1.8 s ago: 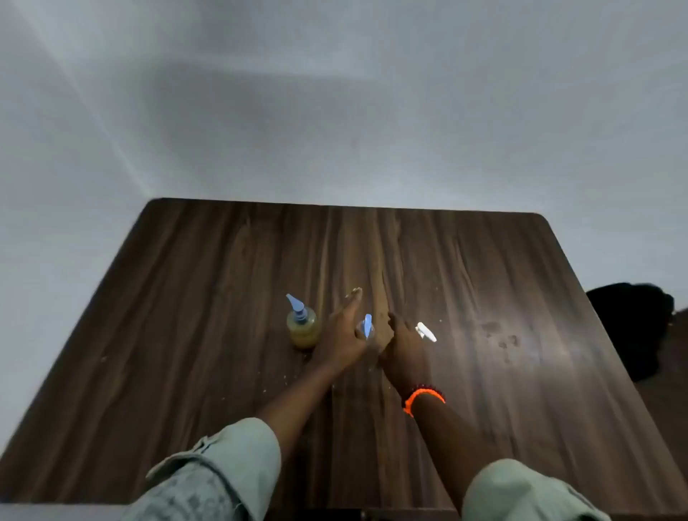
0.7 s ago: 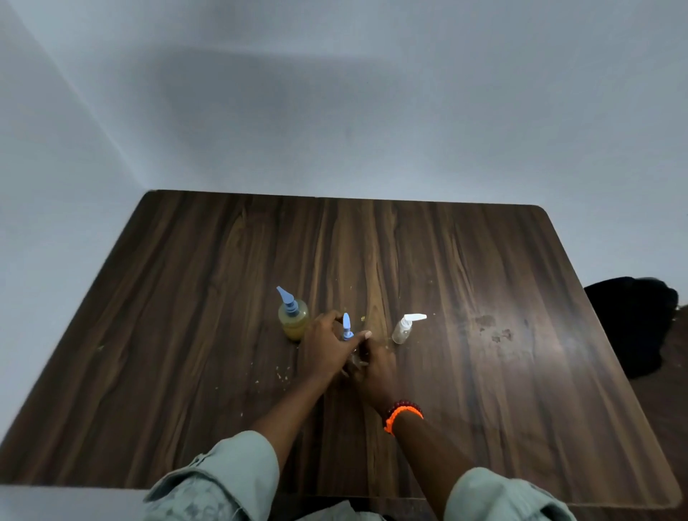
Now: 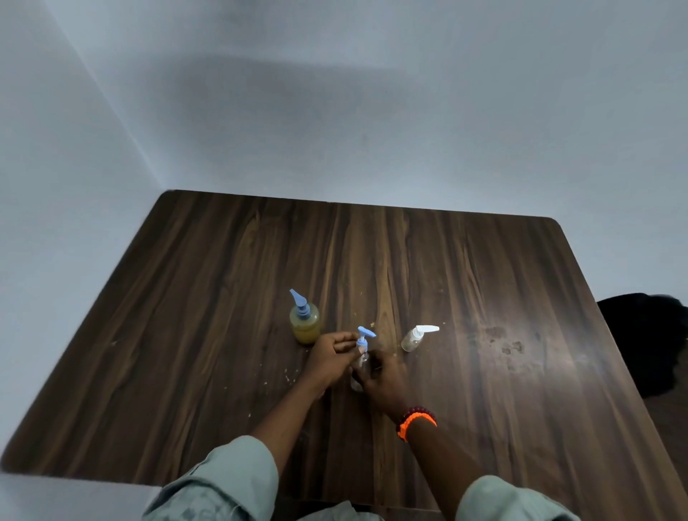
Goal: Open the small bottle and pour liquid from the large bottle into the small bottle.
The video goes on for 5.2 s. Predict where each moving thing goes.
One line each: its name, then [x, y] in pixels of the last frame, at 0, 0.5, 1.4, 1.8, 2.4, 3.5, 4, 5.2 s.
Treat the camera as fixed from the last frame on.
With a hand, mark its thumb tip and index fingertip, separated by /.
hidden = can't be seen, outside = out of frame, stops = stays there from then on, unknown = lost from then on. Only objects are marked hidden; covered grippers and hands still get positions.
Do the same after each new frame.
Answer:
small clear bottle: [360, 371] [371, 383] [394, 390] [321, 354] [274, 357] [331, 381] [321, 376] [311, 383]
small blue pump head with tube: [363, 339] [344, 330] [368, 368] stops
large pump bottle of yellow liquid: [304, 321] [304, 321] [304, 321] [304, 321] [305, 321] [387, 409] [379, 422] [360, 433]
left hand: [362, 350]/[357, 337] [355, 329]/[348, 335] [355, 356]/[339, 338] [324, 384]/[317, 344] [291, 365]/[281, 348] [355, 390]/[349, 364] [343, 387]/[335, 349] [334, 399]/[326, 361]
right hand: [353, 365]/[360, 355] [367, 385]/[379, 384] [382, 390]/[386, 375] [313, 356]/[317, 351] [284, 344]/[314, 303] [353, 403]/[388, 331] [340, 424]/[363, 346] [324, 426]/[342, 365]

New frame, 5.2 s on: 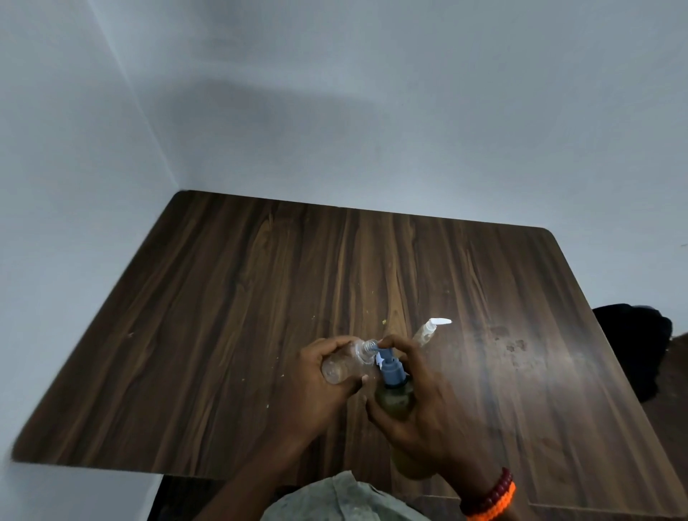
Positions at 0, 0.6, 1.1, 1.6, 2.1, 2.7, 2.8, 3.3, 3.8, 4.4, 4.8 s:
small clear bottle: [347, 361] [354, 363] [357, 368] [361, 367] [363, 381] [362, 369] [359, 364] [355, 365] stops
large pump bottle of yellow liquid: [399, 403] [402, 409] [400, 422] [405, 416] [408, 432] [407, 415] [404, 412] [399, 412] [397, 413] [393, 410] [392, 409]
left hand: [368, 377]/[359, 342] [376, 376]/[367, 342] [376, 385]/[371, 350] [381, 383]/[376, 351] [383, 401]/[379, 365] [380, 387]/[376, 351] [378, 382]/[374, 347] [375, 382]/[370, 346] stops
right hand: [363, 399]/[381, 341] [358, 407]/[387, 343] [374, 408]/[381, 351] [373, 409]/[394, 353] [358, 453]/[393, 357] [376, 412]/[396, 348] [371, 413]/[394, 337] [367, 405]/[392, 343] [363, 399]/[385, 345] [362, 402]/[380, 337] [361, 397]/[383, 347]

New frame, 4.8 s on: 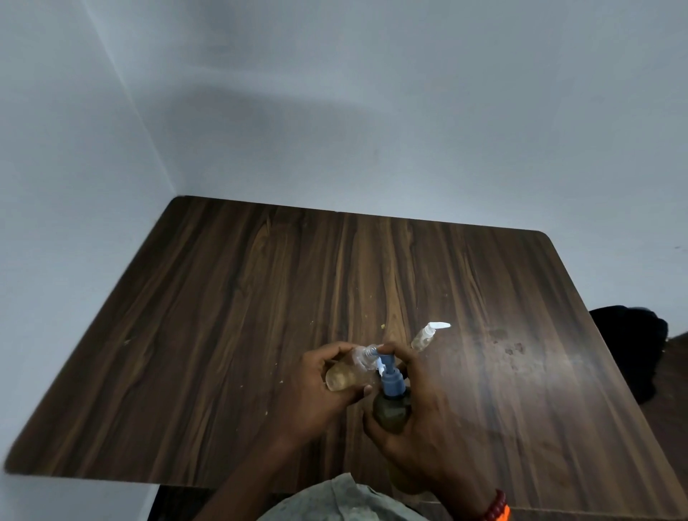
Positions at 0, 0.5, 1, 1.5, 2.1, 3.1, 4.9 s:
small clear bottle: [350, 368] [351, 368] [354, 369] [354, 371] [354, 371] [352, 372] [365, 384]
large pump bottle of yellow liquid: [393, 414] [395, 412] [399, 413] [400, 416] [401, 418] [401, 418] [417, 450]
left hand: [371, 387]/[366, 352] [372, 385]/[368, 352] [375, 387]/[371, 354] [373, 391]/[371, 357] [374, 392]/[372, 358] [369, 396]/[370, 362] [382, 408]/[383, 368]
right hand: [361, 402]/[384, 351] [360, 394]/[381, 353] [370, 405]/[389, 355] [367, 410]/[388, 356] [369, 407]/[392, 359] [365, 410]/[385, 363] [418, 363]/[383, 374]

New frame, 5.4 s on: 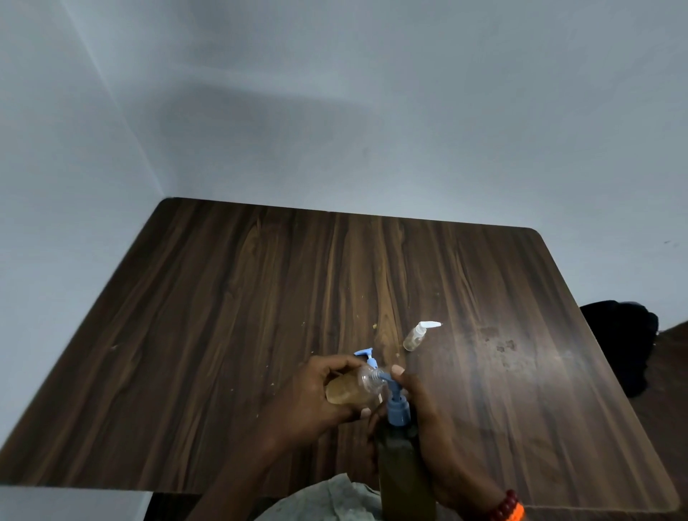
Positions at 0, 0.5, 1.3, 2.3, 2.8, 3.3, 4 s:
right hand: [394, 366]/[369, 384] [390, 368]/[368, 374] [385, 384]/[373, 388] [391, 378]/[378, 398] [391, 373]/[376, 402] [392, 381]/[376, 400] [390, 377]/[381, 395]

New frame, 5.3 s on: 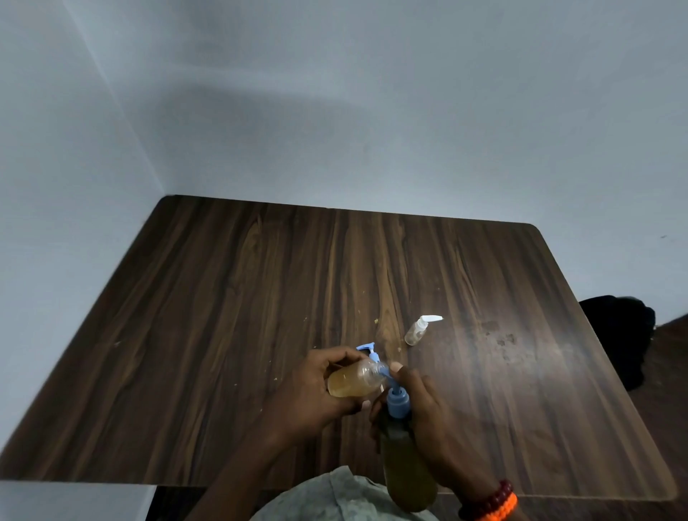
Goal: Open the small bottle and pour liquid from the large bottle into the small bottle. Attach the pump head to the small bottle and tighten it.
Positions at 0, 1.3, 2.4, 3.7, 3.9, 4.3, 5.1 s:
small clear bottle: [354, 379] [354, 376] [355, 380] [297, 346] [298, 348] [297, 356] [319, 367]
large pump bottle of yellow liquid: [405, 447] [408, 443] [407, 446] [354, 338] [334, 329] [318, 333] [327, 332]
left hand: [369, 401]/[369, 363] [374, 399]/[368, 361] [373, 401]/[369, 360] [319, 363]/[307, 330] [319, 363]/[306, 330] [318, 371]/[302, 337] [337, 383]/[323, 351]
right hand: [393, 369]/[384, 387] [400, 369]/[389, 393] [399, 372]/[390, 389] [329, 330]/[335, 333] [318, 322]/[314, 321] [305, 333]/[306, 320] [369, 342]/[374, 329]

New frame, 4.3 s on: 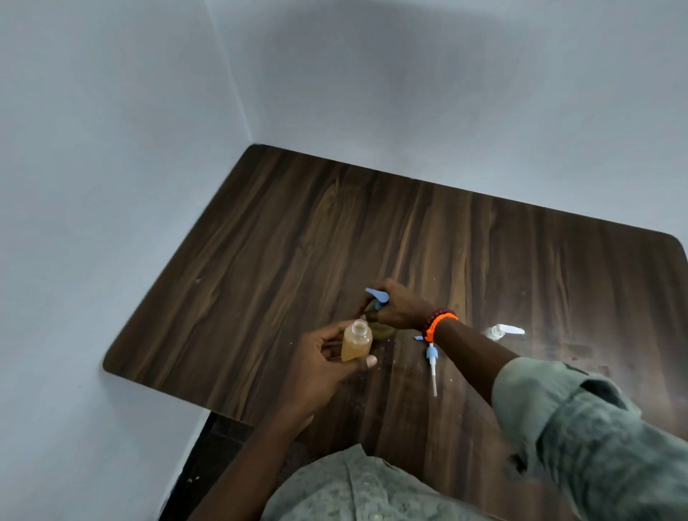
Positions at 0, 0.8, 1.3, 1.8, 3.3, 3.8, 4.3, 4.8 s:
small clear bottle: [356, 342] [376, 357] [407, 363] [437, 371] [442, 369] [445, 380] [444, 376] [449, 339]
small blue pump head with tube: [431, 354] [431, 354] [456, 339] [655, 374] [543, 391] [547, 411] [521, 389] [482, 328]
left hand: [376, 363]/[365, 323] [392, 379]/[383, 341] [424, 389]/[416, 348] [448, 396]/[450, 359] [459, 388]/[456, 354] [459, 401]/[460, 367] [461, 390]/[464, 366] [461, 356]/[454, 332]
right hand: [366, 314]/[369, 300] [431, 337]/[439, 324] [438, 328]/[448, 329] [523, 327]/[527, 307] [456, 368]/[499, 299] [452, 369]/[497, 304] [452, 363]/[467, 340] [512, 378]/[525, 368]

